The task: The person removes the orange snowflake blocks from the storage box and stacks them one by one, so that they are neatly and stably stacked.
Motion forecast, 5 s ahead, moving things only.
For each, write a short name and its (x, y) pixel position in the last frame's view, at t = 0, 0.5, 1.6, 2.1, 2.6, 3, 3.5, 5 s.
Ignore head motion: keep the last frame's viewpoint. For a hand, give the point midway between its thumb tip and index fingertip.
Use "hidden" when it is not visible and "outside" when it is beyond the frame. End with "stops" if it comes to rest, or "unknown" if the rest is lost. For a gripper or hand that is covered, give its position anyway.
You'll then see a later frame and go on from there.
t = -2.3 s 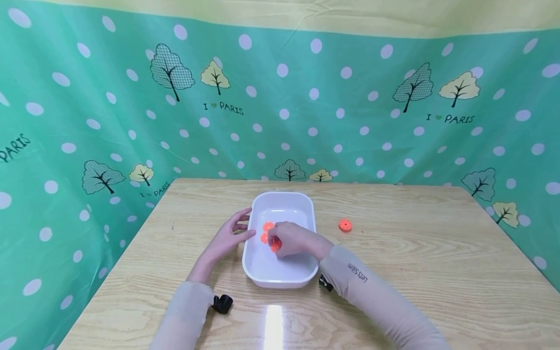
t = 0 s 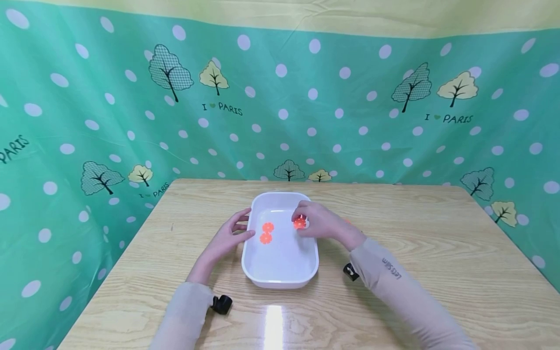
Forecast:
orange snowflake block: (300, 224) (309, 218) (337, 219) (344, 220) (344, 223) (343, 223) hidden (345, 224)
right hand: (293, 228) (302, 222) (329, 222) (338, 224) (339, 226) (339, 225) (325, 219) (269, 236)

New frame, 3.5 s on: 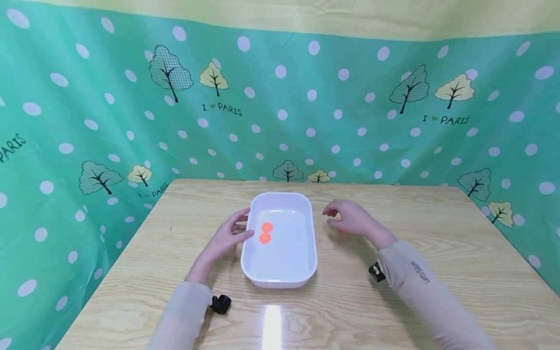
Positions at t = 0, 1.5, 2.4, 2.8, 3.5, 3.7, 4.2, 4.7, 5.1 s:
orange snowflake block: (265, 238) (265, 238) (265, 239) (268, 240) (270, 242) (270, 243) (276, 237) (285, 229) (295, 223)
right hand: (324, 219) (268, 236) (259, 244) (260, 245) (264, 247) (264, 247) (268, 241) (277, 234) (287, 228)

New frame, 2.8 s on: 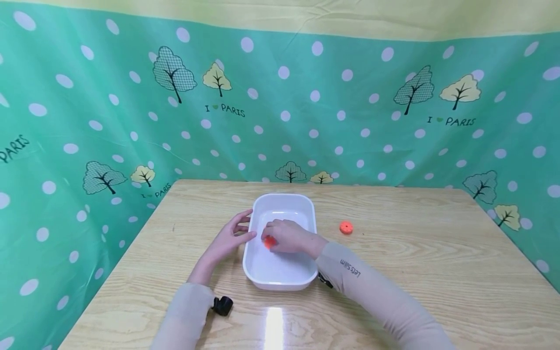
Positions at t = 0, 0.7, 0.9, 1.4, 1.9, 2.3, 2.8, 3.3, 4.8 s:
orange snowflake block: (270, 241) (272, 244) (272, 244) (278, 239) (288, 231) (297, 225) (309, 221) (323, 217) (346, 222)
right hand: (262, 247) (267, 249) (266, 249) (271, 243) (279, 235) (290, 230) (302, 224) (315, 220) (340, 227)

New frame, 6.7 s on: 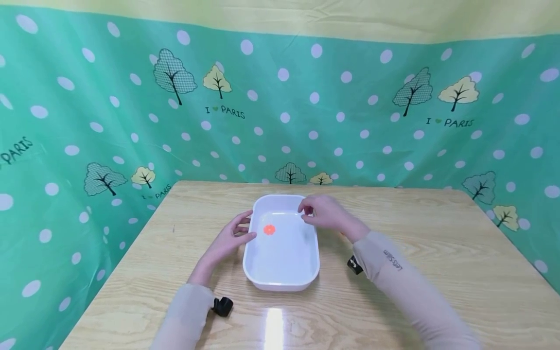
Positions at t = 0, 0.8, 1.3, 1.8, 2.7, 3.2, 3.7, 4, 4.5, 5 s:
orange snowflake block: (270, 229) (270, 229) (270, 229) (270, 231) (276, 233) (283, 229) (297, 224) (307, 221) (324, 219) (340, 222)
right hand: (297, 217) (271, 234) (267, 237) (265, 238) (271, 236) (275, 233) (289, 228) (300, 225) (318, 224) (334, 226)

